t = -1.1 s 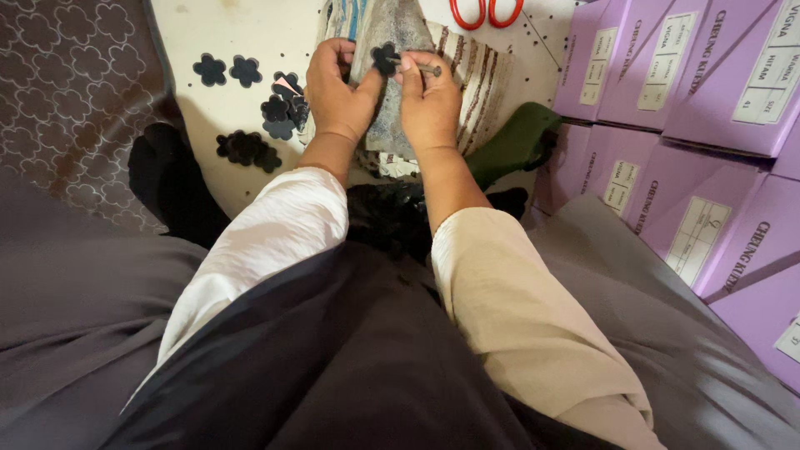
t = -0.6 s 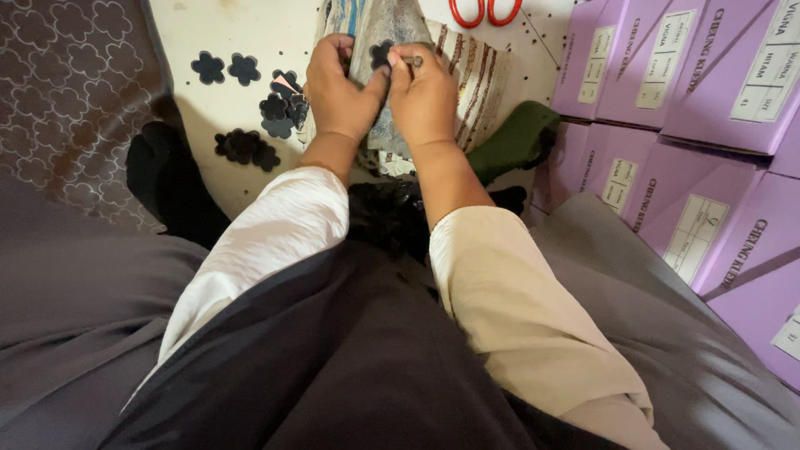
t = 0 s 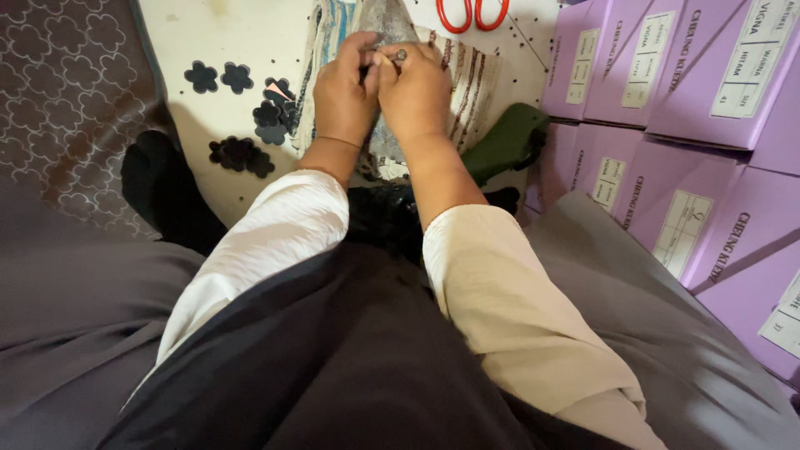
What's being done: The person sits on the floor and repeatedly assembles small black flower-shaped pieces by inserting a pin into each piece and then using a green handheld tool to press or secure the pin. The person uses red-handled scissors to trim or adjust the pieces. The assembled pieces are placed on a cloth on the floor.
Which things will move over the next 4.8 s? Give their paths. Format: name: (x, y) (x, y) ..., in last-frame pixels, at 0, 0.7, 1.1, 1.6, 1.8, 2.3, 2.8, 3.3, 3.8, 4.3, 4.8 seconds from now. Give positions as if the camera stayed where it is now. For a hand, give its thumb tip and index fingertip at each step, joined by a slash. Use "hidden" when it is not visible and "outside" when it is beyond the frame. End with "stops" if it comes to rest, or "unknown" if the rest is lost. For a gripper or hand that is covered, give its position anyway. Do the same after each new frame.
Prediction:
green mallet-like tool: (508, 143) (508, 143) (508, 143) (508, 143) (508, 143) (502, 136) (494, 66) (395, 64) (402, 54) (402, 66) (463, 22)
left hand: (380, 61)/(373, 35) (370, 76)/(326, 26) (374, 68)/(339, 28) (383, 62)/(385, 46) (384, 59)/(386, 50) (386, 56)/(386, 48) (389, 55)/(392, 48) (383, 50)/(392, 41) (386, 51)/(391, 44) (385, 54)/(389, 45) (386, 54)/(390, 51)
right hand: (381, 55)/(385, 52) (399, 60)/(403, 58) (382, 63)/(386, 60) (429, 91)/(479, 72) (503, 137)/(549, 158) (454, 147)/(517, 155) (455, 92)/(491, 75) (387, 120)/(443, 39) (392, 115)/(454, 42) (387, 122)/(438, 58) (390, 95)/(454, 44)

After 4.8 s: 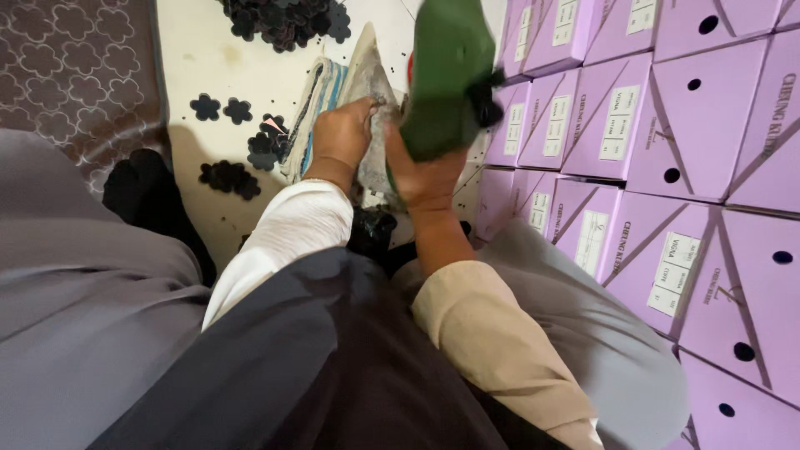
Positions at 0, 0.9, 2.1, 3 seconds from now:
green mallet-like tool: (445, 87) (459, 80) (409, 117) (465, 174)
right hand: (382, 135)/(430, 104) (392, 127)/(437, 98) (383, 157)/(420, 122) (369, 130)/(383, 106)

